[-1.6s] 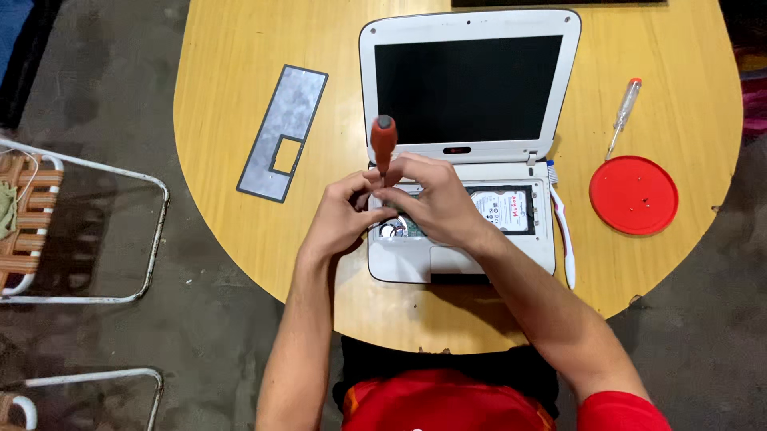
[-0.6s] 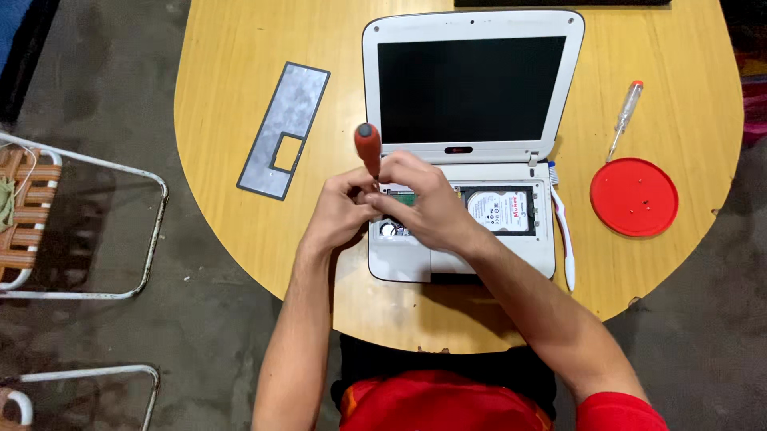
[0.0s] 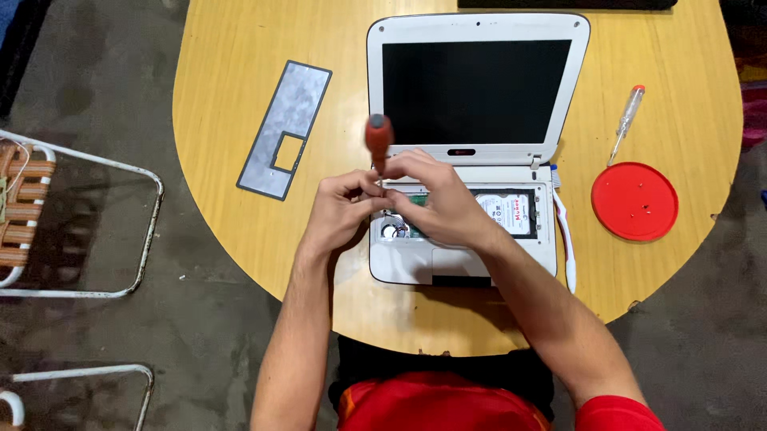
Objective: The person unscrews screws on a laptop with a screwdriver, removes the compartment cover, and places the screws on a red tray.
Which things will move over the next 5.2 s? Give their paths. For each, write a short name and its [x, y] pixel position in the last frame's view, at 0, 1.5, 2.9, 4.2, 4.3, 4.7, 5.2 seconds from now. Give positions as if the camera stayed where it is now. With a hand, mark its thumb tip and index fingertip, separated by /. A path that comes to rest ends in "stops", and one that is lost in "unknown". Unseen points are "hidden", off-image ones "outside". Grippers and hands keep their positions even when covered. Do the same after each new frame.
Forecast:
large orange-handled screwdriver: [379, 152] [384, 150] [389, 139] [391, 147] [391, 147] [384, 158] [385, 158]
right hand: [391, 190]/[373, 177] [382, 188]/[381, 181] [385, 195]/[378, 181] [381, 190]/[385, 182] [382, 190]/[385, 183] [387, 192]/[382, 191] [375, 198]/[376, 195]

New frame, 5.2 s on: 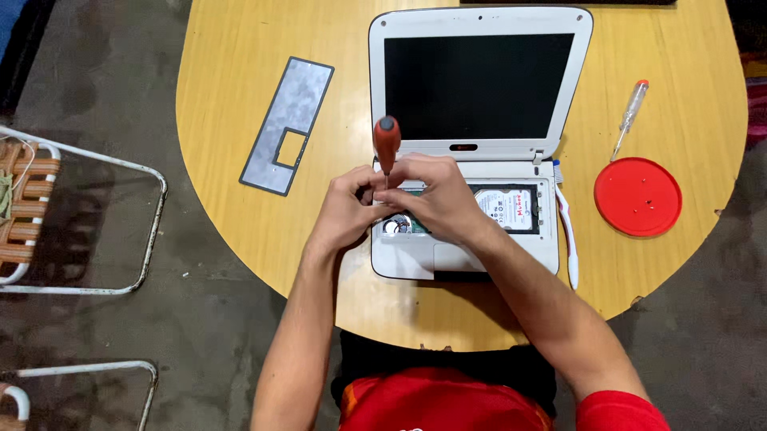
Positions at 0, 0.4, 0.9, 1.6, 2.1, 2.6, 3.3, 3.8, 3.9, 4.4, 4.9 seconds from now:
large orange-handled screwdriver: [387, 153] [381, 157] [386, 145] [390, 146] [391, 140] [427, 137] [411, 148] [405, 159] [403, 159] [378, 182] [405, 136]
left hand: [399, 208]/[381, 200] [395, 202]/[383, 199] [397, 202]/[386, 196] [401, 199]/[389, 186] [398, 199]/[383, 192] [365, 166]/[367, 161] [345, 152]/[353, 160] [380, 176]/[386, 173] [386, 187]/[390, 184] [392, 210]/[383, 204] [368, 181]/[359, 172]
right hand: [377, 193]/[379, 189] [378, 195]/[373, 190] [386, 190]/[378, 182] [397, 188]/[379, 172] [389, 190]/[382, 174] [396, 169]/[399, 190] [389, 173]/[396, 193] [388, 185]/[387, 186] [385, 189]/[382, 182] [384, 198]/[377, 196] [386, 185]/[387, 185]

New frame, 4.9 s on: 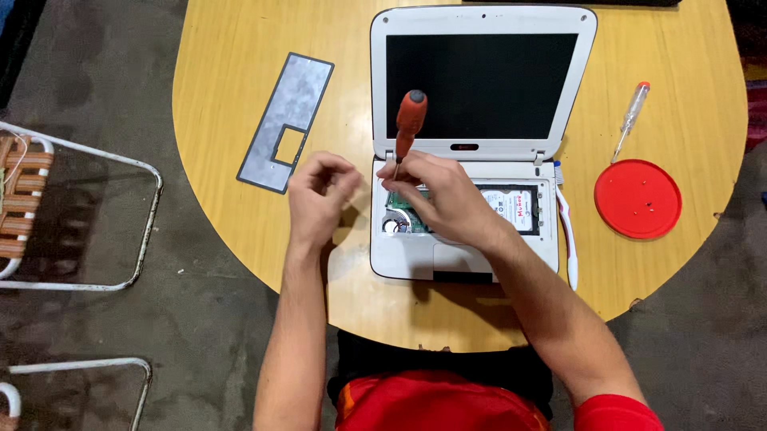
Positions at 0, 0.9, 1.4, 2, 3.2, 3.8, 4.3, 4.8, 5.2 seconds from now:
large orange-handled screwdriver: [406, 135] [416, 134] [411, 146] [395, 149] [405, 138] [423, 129] [412, 149] [402, 135] [386, 154]
left hand: [368, 180]/[359, 171] [338, 151]/[340, 165] [338, 151]/[341, 166] [398, 178]/[404, 169] [412, 182]/[398, 165] [371, 164]/[365, 169] [370, 165]/[366, 171] [371, 167]/[380, 163] [396, 184]/[389, 182]
right hand: [386, 184]/[388, 185] [395, 182]/[387, 179] [393, 185]/[388, 188] [391, 191]/[390, 195] [392, 196]/[395, 198] [392, 196]/[383, 193] [388, 195]/[382, 199] [392, 196]/[383, 192] [389, 200]/[383, 204]

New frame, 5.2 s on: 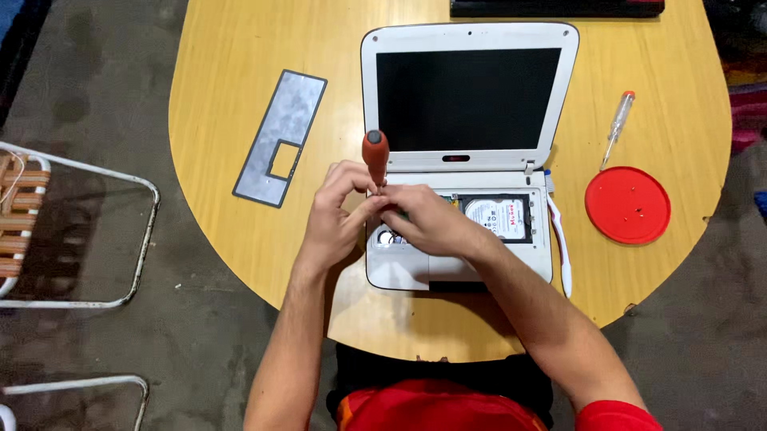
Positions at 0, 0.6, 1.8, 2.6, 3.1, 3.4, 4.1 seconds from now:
large orange-handled screwdriver: [378, 166] [415, 139] [432, 134] [390, 165] [380, 164] [380, 174] [381, 184]
left hand: [388, 196]/[381, 195] [354, 162]/[348, 163] [358, 159]/[358, 179] [355, 164]/[367, 178] [388, 198]/[388, 194] [397, 202]/[376, 198] [404, 202]/[377, 197]

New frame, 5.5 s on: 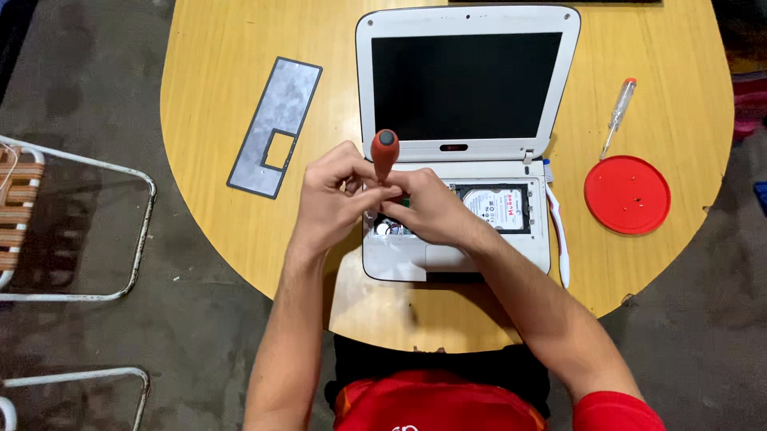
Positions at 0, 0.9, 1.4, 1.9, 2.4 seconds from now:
large orange-handled screwdriver: [383, 164] [393, 126] [449, 93] [522, 77] [533, 72]
left hand: [398, 188]/[386, 179] [350, 159]/[345, 146] [364, 169]/[363, 166] [413, 197]/[414, 185] [409, 187]/[407, 185]
right hand: [375, 203]/[375, 205] [377, 197]/[368, 195] [397, 179]/[384, 173] [432, 162]/[422, 155] [440, 161]/[429, 156]

